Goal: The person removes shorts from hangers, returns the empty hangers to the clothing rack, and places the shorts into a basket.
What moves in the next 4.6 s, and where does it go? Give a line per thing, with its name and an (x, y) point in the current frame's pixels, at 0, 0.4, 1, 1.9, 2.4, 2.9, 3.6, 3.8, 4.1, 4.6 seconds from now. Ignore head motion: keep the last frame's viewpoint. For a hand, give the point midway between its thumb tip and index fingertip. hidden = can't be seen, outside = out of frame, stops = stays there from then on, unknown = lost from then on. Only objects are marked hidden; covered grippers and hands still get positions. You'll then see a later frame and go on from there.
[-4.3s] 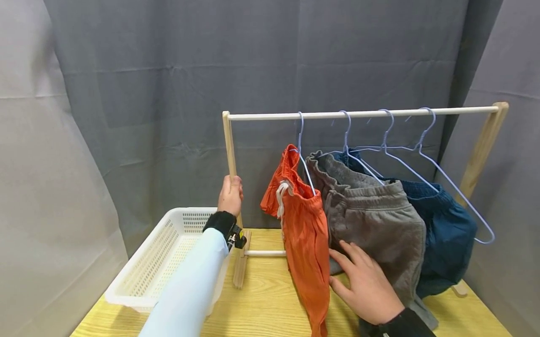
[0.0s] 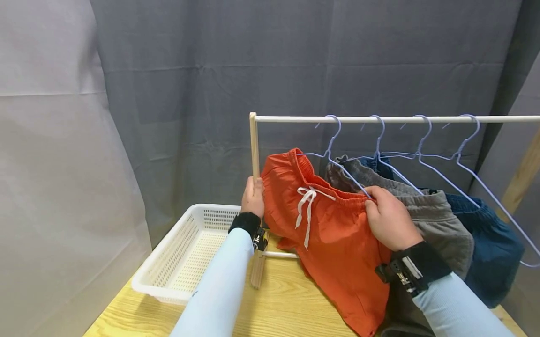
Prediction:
orange drawstring shorts: (333, 234) (333, 229) (334, 227) (336, 234) (339, 241) (343, 249) (345, 261) (346, 264) (348, 270) (349, 273)
light blue wire hanger: (328, 155) (334, 149) (338, 146) (337, 156) (340, 163) (341, 175) (336, 194) (337, 197) (336, 208) (340, 212)
right hand: (369, 195) (372, 192) (378, 191) (380, 201) (385, 210) (391, 219) (392, 231) (393, 234) (395, 241) (400, 243)

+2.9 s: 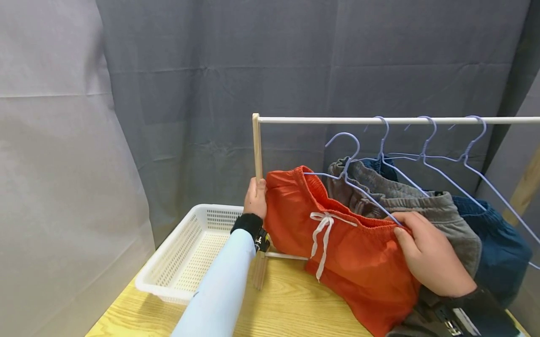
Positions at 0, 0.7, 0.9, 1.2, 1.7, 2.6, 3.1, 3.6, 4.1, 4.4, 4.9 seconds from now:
orange drawstring shorts: (346, 251) (348, 263) (349, 266) (351, 272) (351, 275) (354, 278) (356, 280) (354, 281) (343, 293) (336, 296) (332, 294)
light blue wire hanger: (344, 176) (339, 195) (339, 199) (338, 210) (343, 214) (350, 220) (356, 220) (361, 221) (357, 229) (347, 229) (342, 225)
right hand: (395, 221) (395, 233) (396, 236) (399, 243) (404, 246) (412, 251) (418, 253) (426, 253) (424, 256) (415, 255) (412, 253)

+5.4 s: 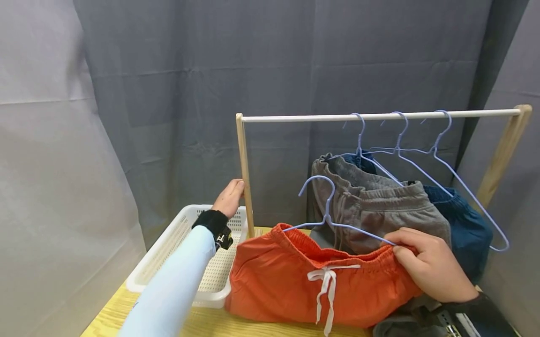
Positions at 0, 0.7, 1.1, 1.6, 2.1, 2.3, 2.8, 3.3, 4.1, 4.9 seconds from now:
orange drawstring shorts: (319, 285) (318, 284) (319, 284) (320, 285) (321, 288) (321, 288) (320, 286) (312, 282) (304, 267) (305, 265)
light blue wire hanger: (327, 220) (325, 218) (325, 218) (324, 219) (322, 223) (324, 223) (321, 221) (317, 224) (301, 210) (292, 201)
left hand: (253, 182) (264, 200) (281, 225) (288, 236) (287, 242) (287, 241) (283, 240) (276, 236) (262, 224) (256, 220)
right hand: (391, 241) (390, 241) (389, 239) (388, 240) (385, 244) (385, 241) (388, 250) (385, 262) (391, 263) (399, 263)

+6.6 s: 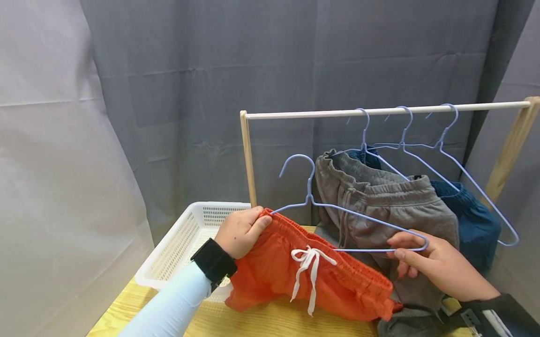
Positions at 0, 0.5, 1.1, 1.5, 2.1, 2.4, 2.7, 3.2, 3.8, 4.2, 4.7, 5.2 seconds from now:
orange drawstring shorts: (304, 273) (289, 280) (303, 292) (301, 291) (293, 286) (291, 283) (287, 282) (287, 280) (292, 286) (294, 291) stops
light blue wire hanger: (310, 199) (310, 202) (321, 213) (323, 210) (330, 204) (332, 202) (334, 202) (341, 198) (345, 193) (343, 194) (346, 187) (353, 157)
left hand: (274, 221) (274, 223) (285, 232) (283, 230) (274, 224) (268, 218) (260, 215) (257, 215) (276, 236) (288, 249) (282, 240) (272, 237)
right hand: (396, 244) (402, 240) (403, 244) (407, 243) (411, 242) (413, 239) (415, 238) (419, 238) (422, 236) (420, 237) (421, 234) (426, 211)

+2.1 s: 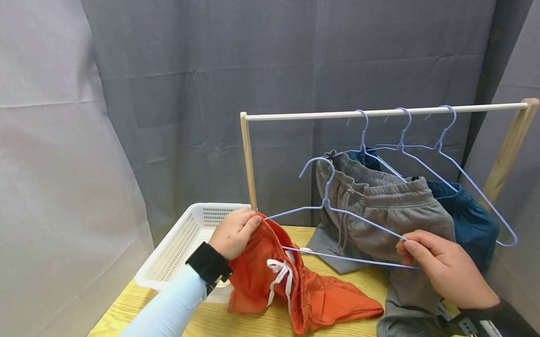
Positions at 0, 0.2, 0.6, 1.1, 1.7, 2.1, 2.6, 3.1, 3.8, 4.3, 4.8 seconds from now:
light blue wire hanger: (327, 203) (329, 201) (331, 201) (338, 197) (342, 192) (341, 193) (343, 186) (351, 157) (343, 139) (328, 151) (326, 149)
left hand: (270, 220) (265, 215) (258, 212) (255, 212) (274, 233) (284, 247) (279, 237) (269, 234) (259, 234) (257, 237) (250, 236)
right hand: (406, 243) (408, 241) (410, 240) (415, 240) (418, 238) (416, 239) (417, 236) (422, 212) (402, 188) (382, 196) (364, 214)

